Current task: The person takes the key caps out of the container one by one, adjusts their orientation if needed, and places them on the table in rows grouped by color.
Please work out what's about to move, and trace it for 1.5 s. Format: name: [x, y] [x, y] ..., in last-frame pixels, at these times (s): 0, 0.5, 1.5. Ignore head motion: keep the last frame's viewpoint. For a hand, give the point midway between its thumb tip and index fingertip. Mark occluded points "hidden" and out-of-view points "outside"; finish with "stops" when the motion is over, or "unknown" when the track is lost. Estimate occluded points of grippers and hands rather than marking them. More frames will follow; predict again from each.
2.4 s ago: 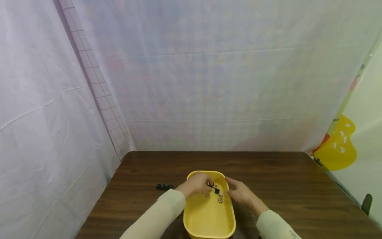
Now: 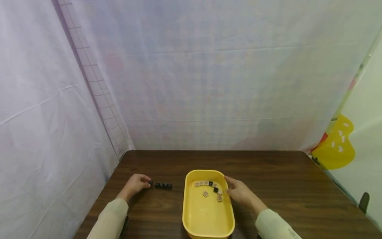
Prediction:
left hand: [157, 182] [159, 183] [186, 163]

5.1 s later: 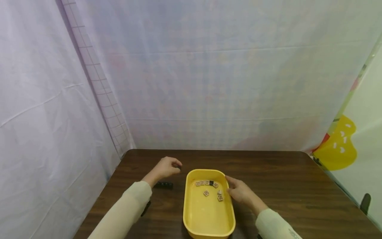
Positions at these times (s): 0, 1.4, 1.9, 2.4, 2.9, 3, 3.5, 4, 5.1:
black keycap: [180, 167] [150, 183] stops
black keycap: [211, 183] [211, 183] [211, 183] [211, 183] [211, 183] [211, 183] [211, 183] [212, 185] [210, 169]
left hand: [187, 167] [156, 182] [156, 176] [182, 163] [210, 168] [213, 170] [217, 177] [217, 185] [216, 170]

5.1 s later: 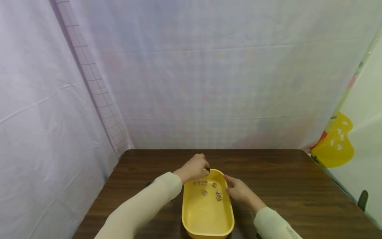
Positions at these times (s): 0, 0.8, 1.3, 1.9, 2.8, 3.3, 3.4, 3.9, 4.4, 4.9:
black keycap: [208, 169] [177, 165] [148, 170] [144, 182] [145, 184] stops
left hand: [214, 170] [185, 164] [158, 169] [151, 181] [151, 183] [164, 169] [170, 168] [200, 172] [215, 178] [220, 183]

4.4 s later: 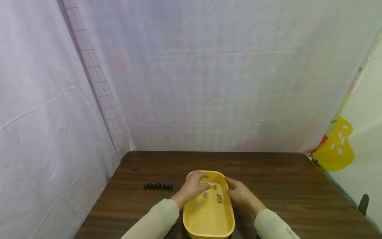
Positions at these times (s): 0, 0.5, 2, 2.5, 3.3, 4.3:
pale pink keycap: [219, 195] [219, 195] [216, 195] [208, 180] [170, 192] [169, 197]
left hand: [215, 179] [220, 184] [221, 194] [215, 178] [177, 192] [176, 196]

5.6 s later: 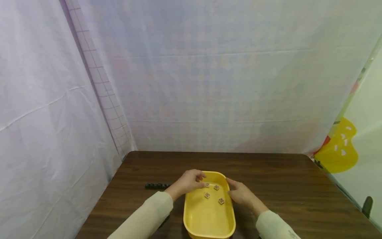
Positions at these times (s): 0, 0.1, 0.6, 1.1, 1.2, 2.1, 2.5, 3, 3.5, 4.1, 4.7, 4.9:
pale pink keycap: [207, 195] [207, 195] [207, 195] [207, 193] [208, 193] [208, 186] [200, 179] [181, 178] [164, 189] [163, 198] stops
left hand: [211, 180] [213, 182] [215, 189] [215, 192] [214, 193] [216, 185] [207, 178] [189, 177] [172, 188] [170, 197] [171, 196] [171, 193]

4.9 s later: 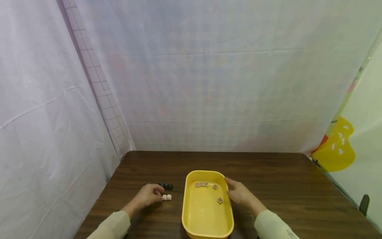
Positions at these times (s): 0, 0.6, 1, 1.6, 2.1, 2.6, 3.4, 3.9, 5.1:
pale pink keycap: [220, 200] [220, 200] [220, 200] [220, 200] [221, 204] [217, 196] [205, 183] [174, 180] [160, 196]
left hand: [170, 193] [195, 179] [217, 185] [224, 196] [225, 200] [223, 196] [212, 180] [182, 178] [167, 195]

